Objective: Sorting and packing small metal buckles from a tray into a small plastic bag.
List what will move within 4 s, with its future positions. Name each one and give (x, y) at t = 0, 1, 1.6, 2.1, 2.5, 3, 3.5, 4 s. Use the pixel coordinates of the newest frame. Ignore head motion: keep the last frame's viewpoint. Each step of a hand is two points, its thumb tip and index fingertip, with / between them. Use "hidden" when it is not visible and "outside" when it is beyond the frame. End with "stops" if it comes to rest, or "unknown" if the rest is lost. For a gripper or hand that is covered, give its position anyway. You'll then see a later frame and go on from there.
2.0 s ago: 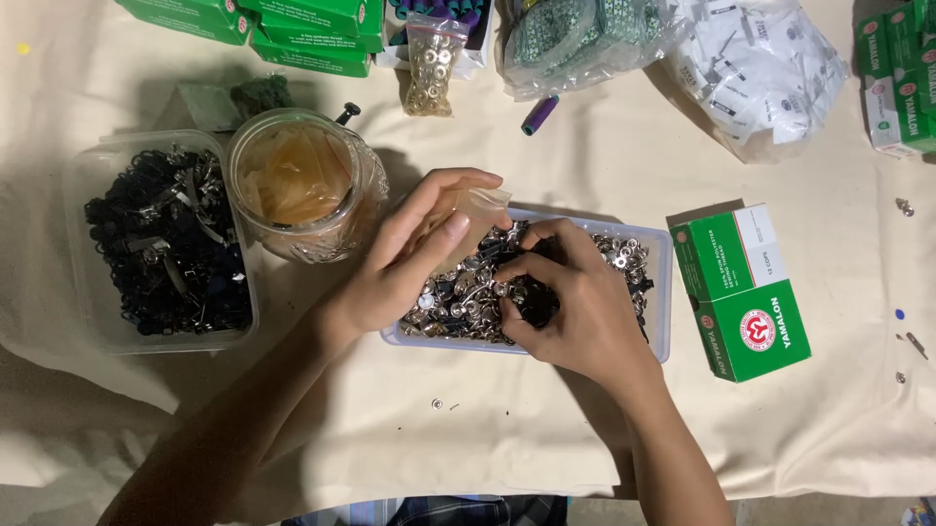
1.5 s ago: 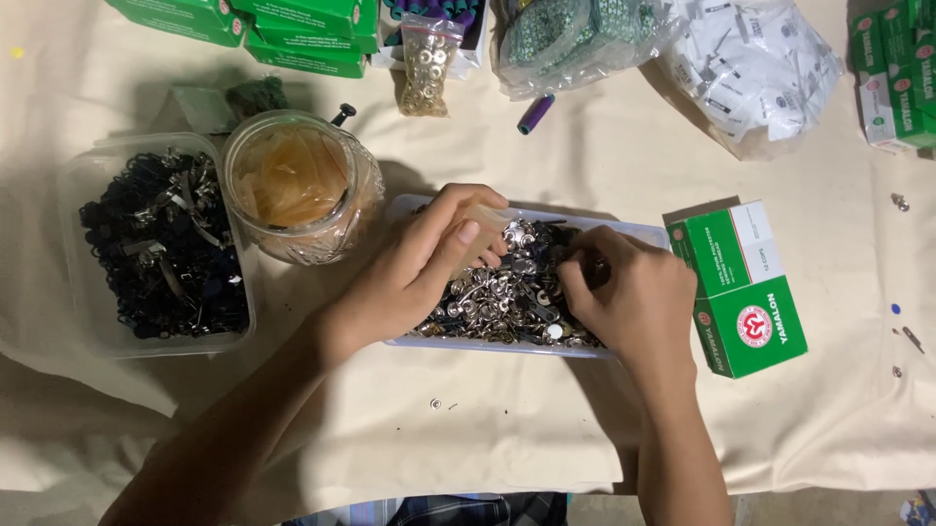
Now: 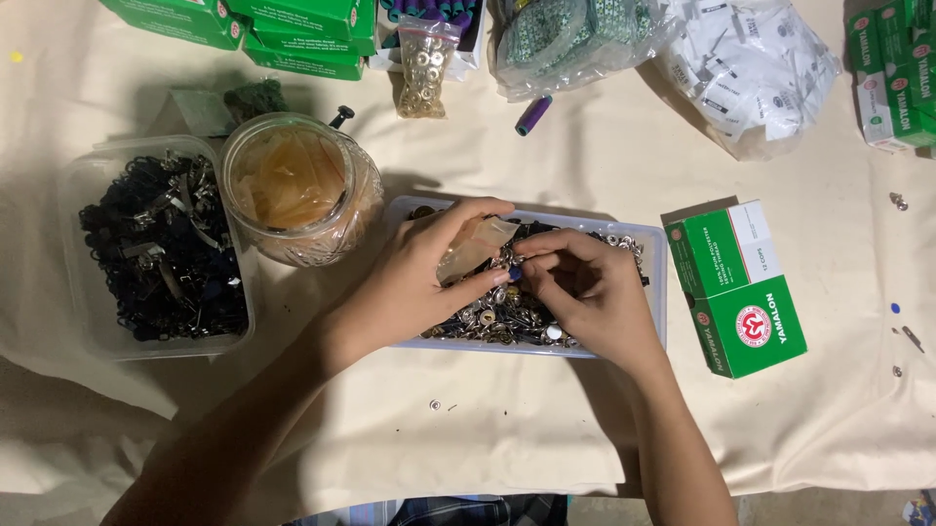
left hand: (494, 274)/(507, 208) (506, 286)/(522, 230) (499, 283)/(515, 230) (500, 279)/(517, 231) (499, 271)/(526, 232) (496, 255)/(516, 219) (499, 255)/(520, 219) (507, 297)/(521, 234)
right hand: (531, 271)/(517, 248) (517, 279)/(527, 272) (509, 280)/(499, 267) (525, 269)/(517, 253) (555, 256)/(556, 245) (610, 246)/(596, 232) (536, 314)/(532, 287) (517, 294)/(520, 273)

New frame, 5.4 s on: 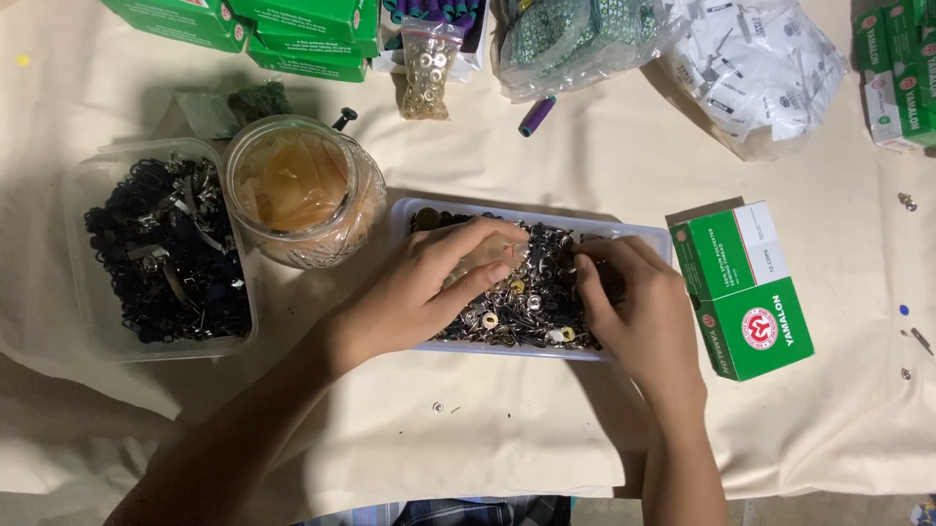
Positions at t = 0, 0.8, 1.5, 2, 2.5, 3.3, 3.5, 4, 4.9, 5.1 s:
small translucent plastic zip bag: (488, 256) (489, 248) (480, 235) (473, 234) (481, 240) (484, 237) (484, 238) (486, 245) stops
left hand: (506, 271)/(531, 239) (501, 268)/(520, 209) (473, 238)/(507, 215) (481, 249)/(506, 207) (491, 252)/(514, 206) (494, 249)/(517, 214) (494, 249)/(518, 216) (501, 261)/(518, 222) (502, 266)/(515, 225) (501, 269)/(513, 220)
right hand: (582, 259)/(580, 255) (539, 284)/(535, 263) (572, 266)/(555, 259) (568, 265)/(554, 258) (566, 277)/(549, 267) (574, 264)/(559, 248) (562, 273)/(546, 258) (552, 269)/(543, 254) (543, 275)/(548, 268) (546, 274)/(548, 267)

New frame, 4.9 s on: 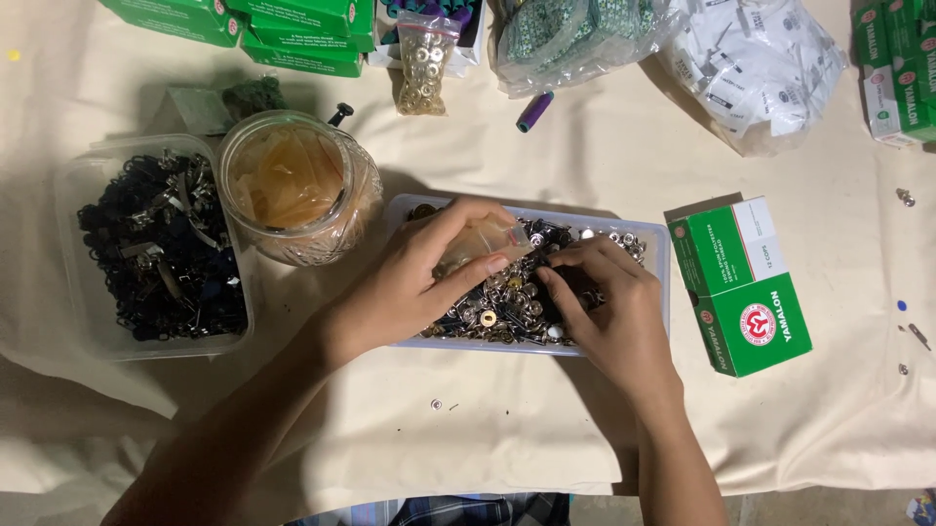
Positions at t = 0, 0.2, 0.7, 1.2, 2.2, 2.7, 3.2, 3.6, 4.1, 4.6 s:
small translucent plastic zip bag: (486, 244) (486, 245) (487, 243) (490, 246) (477, 233) (477, 233) (485, 230) (497, 241) (498, 249) (475, 217)
left hand: (502, 262)/(515, 221) (501, 266)/(512, 216) (503, 266)/(514, 212) (503, 260)/(525, 215) (494, 254)/(514, 201) (493, 253)/(513, 198) (482, 241)/(501, 200) (496, 259)/(519, 219) (503, 268)/(526, 227) (456, 224)/(491, 184)
right hand: (543, 272)/(548, 264) (546, 270)/(548, 263) (543, 269)/(546, 264) (562, 263)/(560, 253) (578, 257)/(574, 236) (569, 261)/(561, 239) (582, 254)/(574, 238) (559, 271)/(536, 252) (539, 288)/(535, 260) (580, 250)/(549, 248)

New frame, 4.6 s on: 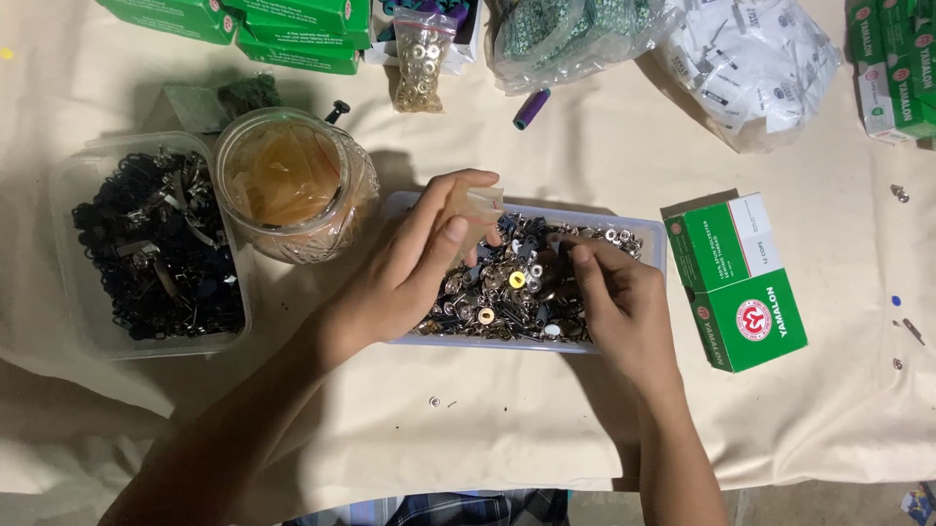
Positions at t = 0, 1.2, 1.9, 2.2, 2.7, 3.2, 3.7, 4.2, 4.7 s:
small translucent plastic zip bag: (472, 213) (484, 233) (488, 263) (490, 269) (475, 218) (482, 226) (478, 209) (473, 218) (475, 222)
left hand: (453, 220)/(489, 180) (492, 245)/(513, 203) (512, 294)/(524, 238) (517, 302)/(532, 237) (481, 228)/(502, 205) (480, 238)/(505, 202) (471, 220)/(504, 193) (477, 242)/(492, 195) (486, 244)/(499, 197)
right hand: (577, 246)/(547, 244) (543, 274)/(538, 263) (574, 258)/(574, 247) (559, 270)/(566, 255) (550, 264)/(543, 245) (536, 273)/(535, 256) (486, 323)/(467, 303) (543, 277)/(535, 263) (534, 269)/(535, 257)

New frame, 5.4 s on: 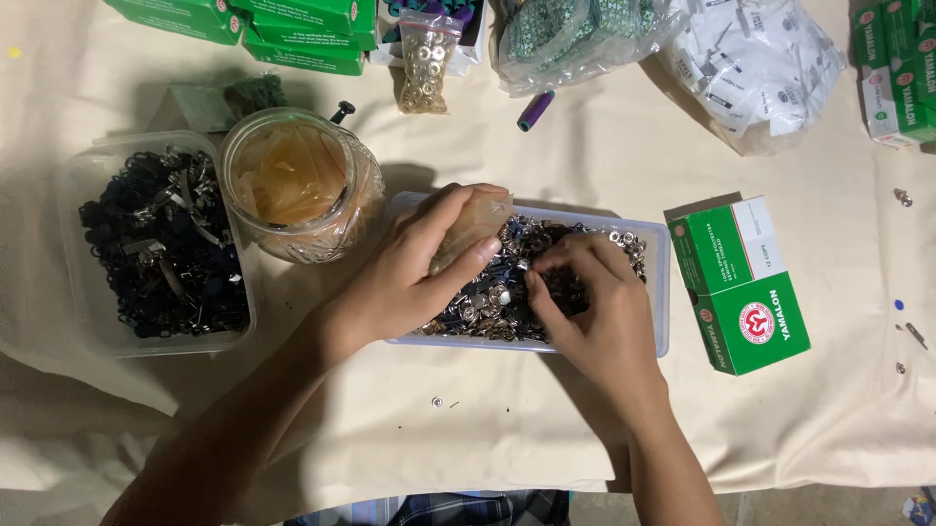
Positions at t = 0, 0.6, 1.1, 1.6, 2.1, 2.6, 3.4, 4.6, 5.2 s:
small translucent plastic zip bag: (474, 226) (481, 229) (483, 234) (458, 204) (466, 214) (487, 227) (465, 217) (480, 212) (483, 227)
left hand: (496, 246)/(504, 194) (489, 237)/(509, 223) (476, 217)/(505, 201) (448, 199)/(474, 162) (463, 210)/(481, 167) (490, 238)/(503, 203) (478, 233)/(492, 166) (478, 226)/(506, 178) (481, 241)/(509, 207)
right hand: (528, 278)/(534, 266) (527, 278)/(520, 262) (529, 281)/(522, 263) (514, 280)/(527, 290) (493, 291)/(494, 274) (490, 294)/(499, 260) (486, 298)/(477, 268) (520, 266)/(521, 231) (506, 287)/(504, 253)

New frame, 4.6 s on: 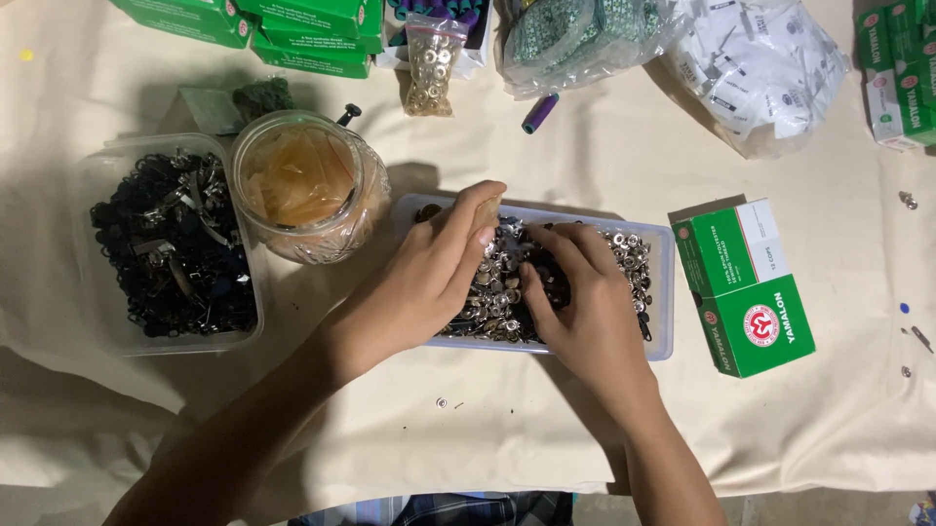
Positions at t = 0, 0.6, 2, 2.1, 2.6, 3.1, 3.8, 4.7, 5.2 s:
small translucent plastic zip bag: (486, 213) (489, 228) (485, 271) (484, 272) (485, 279) (488, 284) (479, 242) (473, 247) (480, 255)
left hand: (483, 227)/(511, 179) (487, 242)/(514, 209) (508, 274)/(523, 260) (508, 274)/(520, 260) (507, 286)/(518, 272) (527, 306)/(518, 277) (509, 263)/(499, 220) (494, 255)/(490, 231) (488, 282)/(491, 239)
right hand: (525, 267)/(525, 232) (511, 288)/(509, 254) (528, 276)/(527, 256) (524, 283)/(526, 257) (538, 283)/(537, 265) (558, 281)/(557, 270) (529, 272)/(519, 240) (493, 333)/(510, 255) (527, 276)/(531, 249)

